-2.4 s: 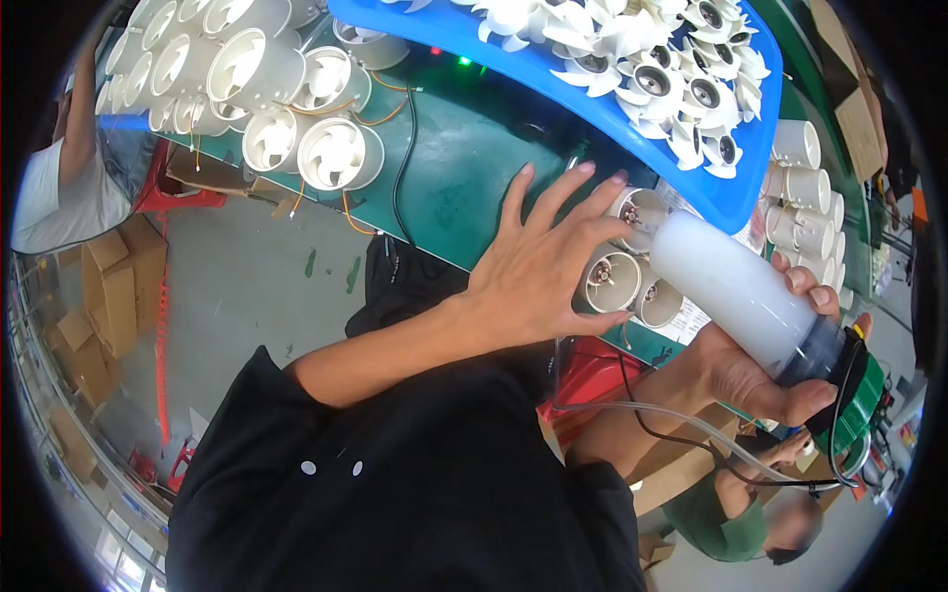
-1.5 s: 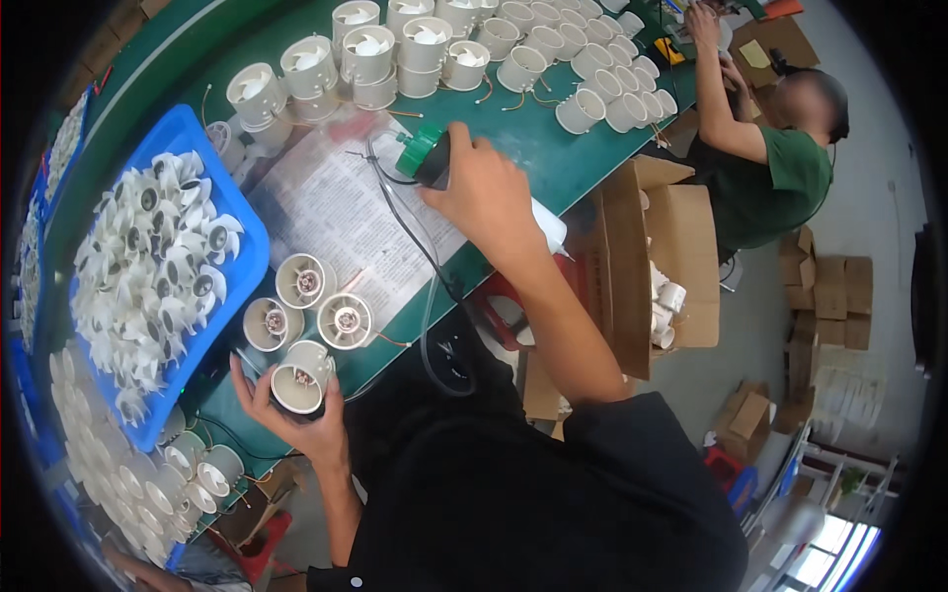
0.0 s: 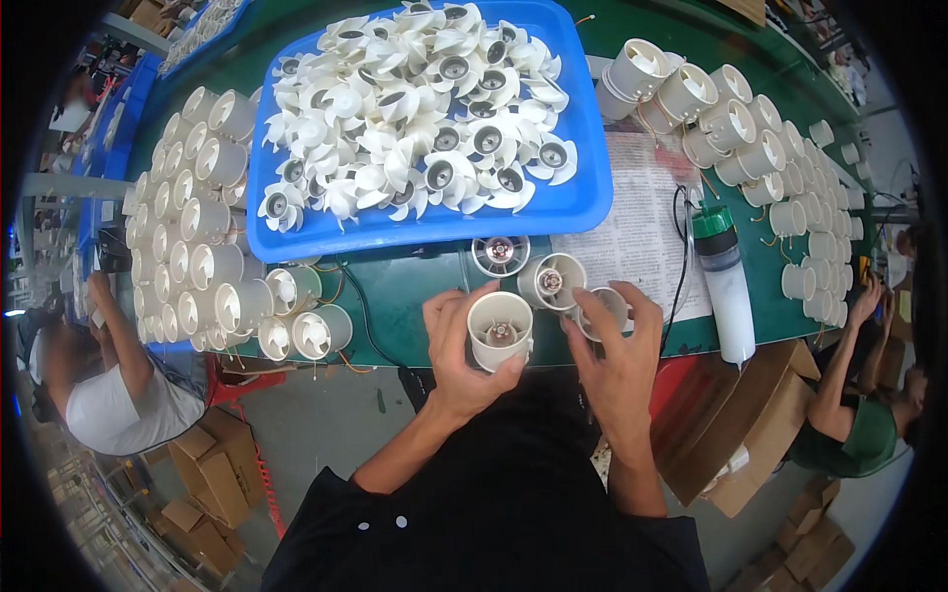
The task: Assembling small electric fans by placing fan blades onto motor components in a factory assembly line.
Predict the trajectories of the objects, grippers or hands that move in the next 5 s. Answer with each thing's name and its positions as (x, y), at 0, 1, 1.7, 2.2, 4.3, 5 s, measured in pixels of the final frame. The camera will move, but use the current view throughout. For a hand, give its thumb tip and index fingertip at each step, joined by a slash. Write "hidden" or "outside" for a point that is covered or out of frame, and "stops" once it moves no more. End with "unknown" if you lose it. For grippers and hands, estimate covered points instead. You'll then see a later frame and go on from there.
white cylindrical fan housing: (499, 329) (490, 315) (514, 315) (498, 314) (510, 332) (110, 307)
white cylindrical fan housing: (555, 281) (600, 244) stops
white cylindrical fan housing: (600, 314) hidden hidden (639, 285) stops
white fan blade rotor: hidden hidden hidden (521, 179) (513, 328) (105, 307)
left hand: (525, 352)/(494, 290) (516, 338)/(469, 282) (538, 339)/(497, 282) (520, 342)/(479, 280) (529, 365)/(489, 295) (116, 298)/(101, 313)
right hand: (573, 325)/(581, 291) (586, 266)/(622, 208) (576, 235)/(560, 202) (535, 163)/(508, 144) (563, 309)/(596, 324) (558, 318)/(580, 323)

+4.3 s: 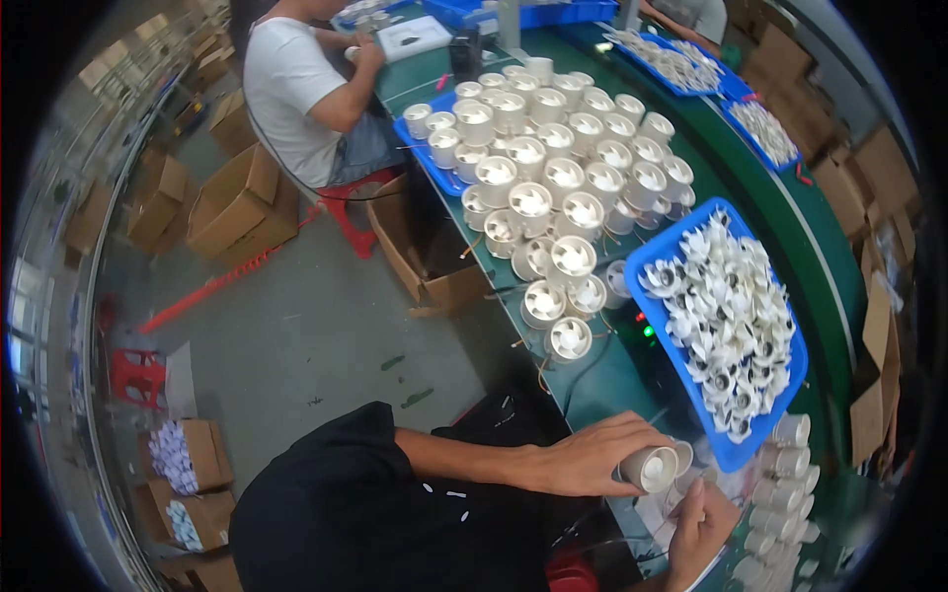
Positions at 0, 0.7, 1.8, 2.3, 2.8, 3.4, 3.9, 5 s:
white cylindrical fan housing: (650, 468) (425, 65) hidden hidden hidden hidden hidden hidden
white cylindrical fan housing: (678, 456) (678, 456) (678, 456) (669, 455) (652, 456) (651, 454) (656, 463) (659, 466)
white fan blade rotor: (655, 468) (424, 58) hidden hidden hidden hidden hidden hidden
white fan blade rotor: hidden hidden hidden hidden hidden hidden (713, 458) (652, 468)
left hand: (634, 491)/(667, 442) (441, 72)/(412, 54) (594, 396)/(601, 379) (641, 472)/(672, 429) (628, 472)/(656, 433) (628, 466)/(656, 430) (630, 478)/(664, 443) (628, 484)/(670, 450)
right hand: (691, 484)/(678, 506) (674, 486)/(666, 499) (666, 518)/(660, 520) (705, 463)/(704, 462) (733, 357)/(739, 345) (729, 406)/(737, 405) (707, 478)/(705, 487) (686, 490)/(676, 518)

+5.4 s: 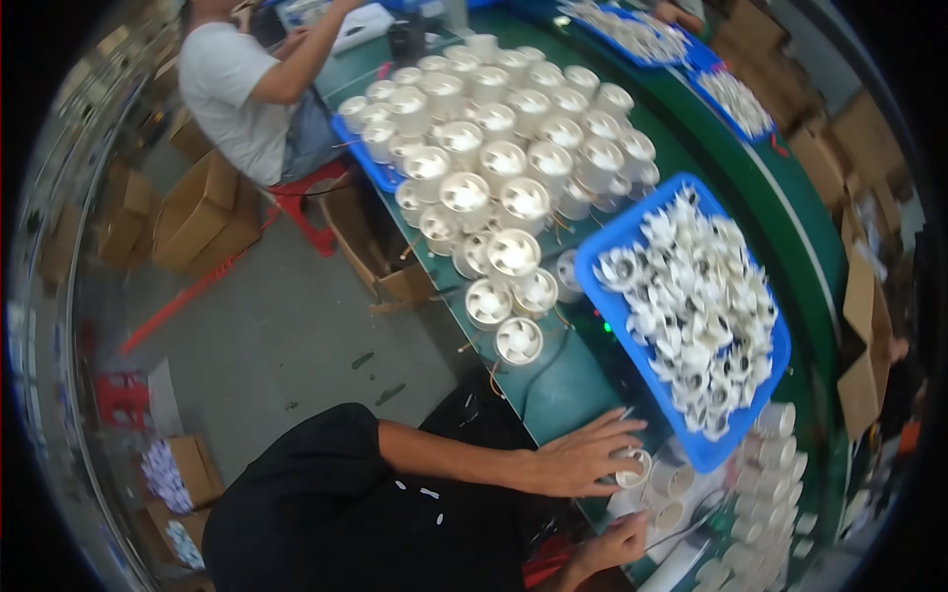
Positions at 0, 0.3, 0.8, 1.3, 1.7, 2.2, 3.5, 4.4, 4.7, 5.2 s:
white cylindrical fan housing: (630, 468) (632, 464) (555, 433) (423, 406) (379, 360) (444, 12) hidden hidden hidden hidden
white cylindrical fan housing: (673, 478) (673, 478) (673, 478) (673, 478) (673, 478) (673, 478) (673, 478) (627, 474) (611, 471) (609, 473)
white fan blade rotor: (631, 468) (634, 463) (564, 428) (428, 404) (380, 351) (444, 1) hidden hidden hidden hidden
left hand: (611, 491)/(635, 470) (618, 483)/(639, 464) (555, 465)/(581, 391) (420, 433)/(437, 388) (378, 383)/(410, 330) (458, 8)/outside (496, 36)/(500, 37) (589, 491)/(632, 444) (590, 489)/(627, 450) (590, 487)/(623, 452)
right hand: (642, 512)/(611, 525) (636, 487)/(608, 498) (642, 482)/(614, 493) outside (456, 589)/(486, 584) (617, 466)/(602, 480) (600, 461)/(591, 478) (632, 491)/(672, 470) (751, 369)/(759, 361) (722, 397)/(727, 403)

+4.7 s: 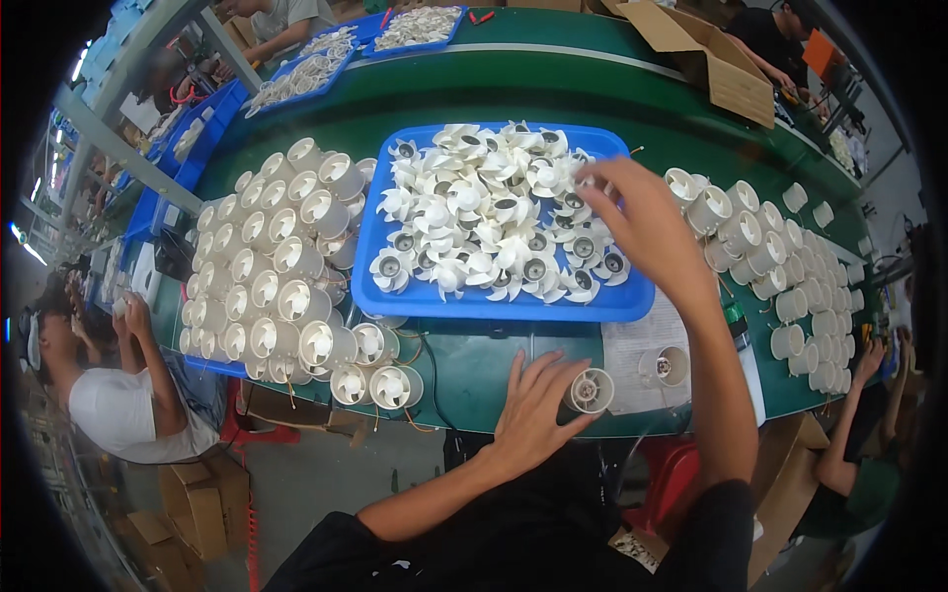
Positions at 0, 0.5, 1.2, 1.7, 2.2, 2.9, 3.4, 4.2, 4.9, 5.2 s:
white cylindrical fan housing: (588, 391) (588, 394) (589, 396) (591, 397) (593, 398) (602, 392) (439, 435) (361, 376) stops
white cylindrical fan housing: (665, 367) (665, 367) (665, 367) (665, 367) (665, 367) (665, 367) (665, 367) (665, 367) (617, 382) (595, 386)
white fan blade rotor: hidden (570, 223) (593, 392) (592, 392) (593, 394) (599, 393) (436, 434) (357, 375) stops
right hand: (588, 201)/(593, 186) (590, 250)/(596, 251) (610, 390)/(614, 393) (607, 384)/(615, 382) (607, 391)/(613, 388) (679, 384)/(653, 416) (636, 371)/(620, 390) (602, 385)/(595, 397) (608, 395)/(636, 338) (614, 331)/(615, 298)

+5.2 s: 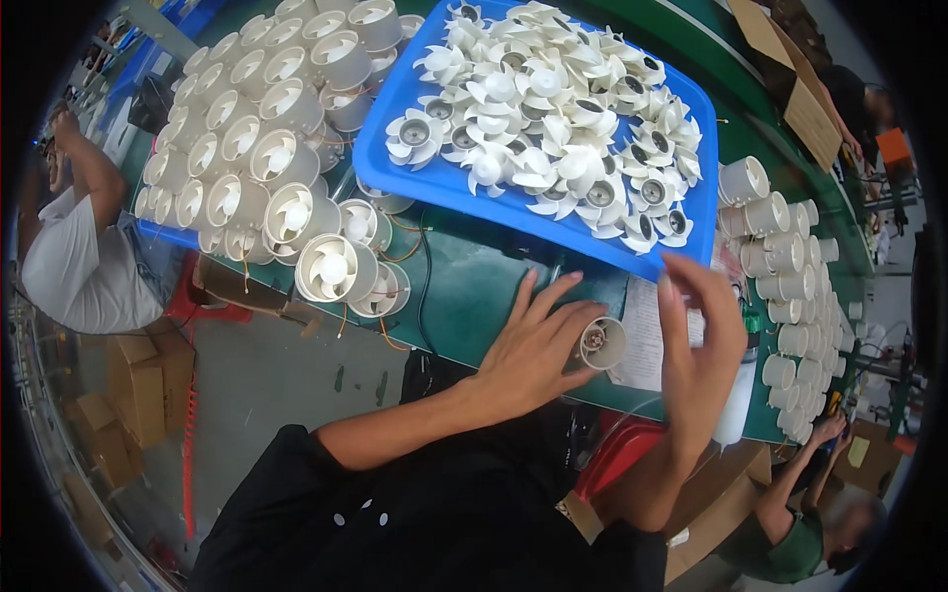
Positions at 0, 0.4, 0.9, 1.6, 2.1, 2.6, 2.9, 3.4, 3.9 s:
white cylindrical fan housing: (598, 343) (602, 342) (598, 339) (588, 339) (591, 338) (594, 340) (596, 339) (587, 375) (432, 254)
white fan blade rotor: (640, 232) (640, 232) (606, 213) (645, 296) (630, 339) (597, 339) (597, 337) (589, 372) (434, 248)
left hand: (588, 371)/(606, 304) (597, 369)/(607, 307) (596, 367)/(604, 304) (587, 365)/(589, 304) (586, 367)/(593, 307) (587, 368)/(595, 310) (586, 371)/(599, 311) (589, 410)/(590, 337) (504, 443)/(509, 448)
right hand: (654, 295)/(668, 259) (620, 245)/(606, 215) (635, 245)/(623, 214) (651, 328)/(649, 328) (647, 345)/(650, 337) (626, 344)/(625, 334) (651, 351)/(664, 378) (558, 388)/(612, 333) (428, 297)/(455, 246)

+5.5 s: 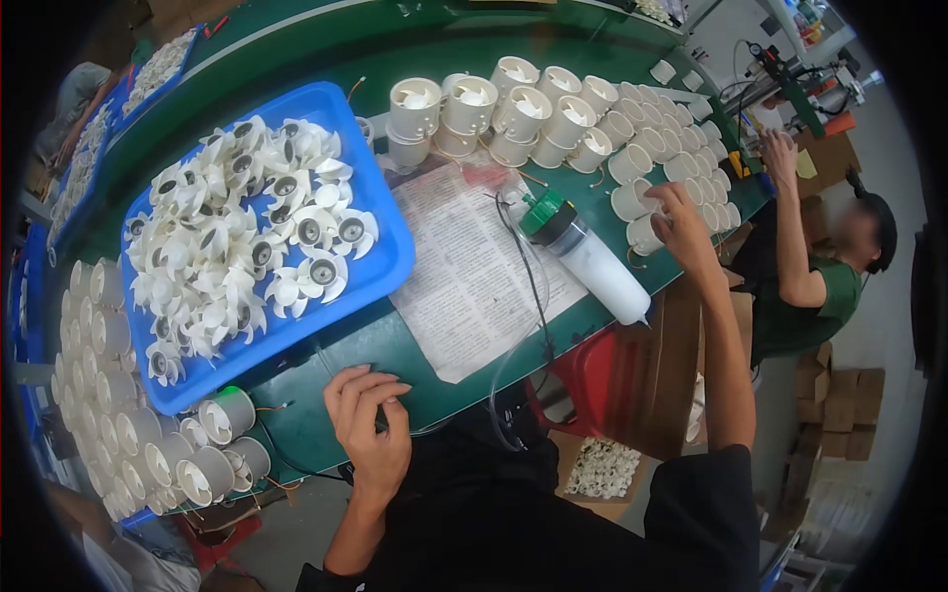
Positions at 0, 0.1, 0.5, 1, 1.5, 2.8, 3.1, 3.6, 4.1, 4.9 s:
white dispenser cartridge with green cap: (587, 259) (587, 259) (587, 259) (587, 259) (587, 259) (587, 259) (587, 259) (587, 259) (659, 233) (541, 289)
white cylindrical fan housing: (633, 200) (633, 200) (633, 200) (633, 200) (625, 184) (417, 315) (407, 318) stops
white cylindrical fan housing: (646, 234) (646, 234) (646, 234) (646, 234) (640, 217) (441, 367) (435, 372) (425, 374) stops
left hand: (389, 396)/(400, 391) (385, 397)/(396, 393) (390, 393)/(396, 385) (392, 390)/(399, 388) (393, 393)/(401, 389) (457, 399)/(369, 333) (455, 394)/(380, 331) (448, 390)/(400, 352) (457, 389)/(405, 346) (461, 384)/(415, 342)
right hand: (658, 222)/(653, 192) (650, 220)/(645, 201) (638, 209)/(630, 179) (643, 204)/(629, 139) (646, 217)/(633, 157) (462, 343)/(440, 318) (505, 340)/(509, 294) (520, 358)/(538, 297) (651, 221)/(666, 190) (685, 311)/(548, 144)

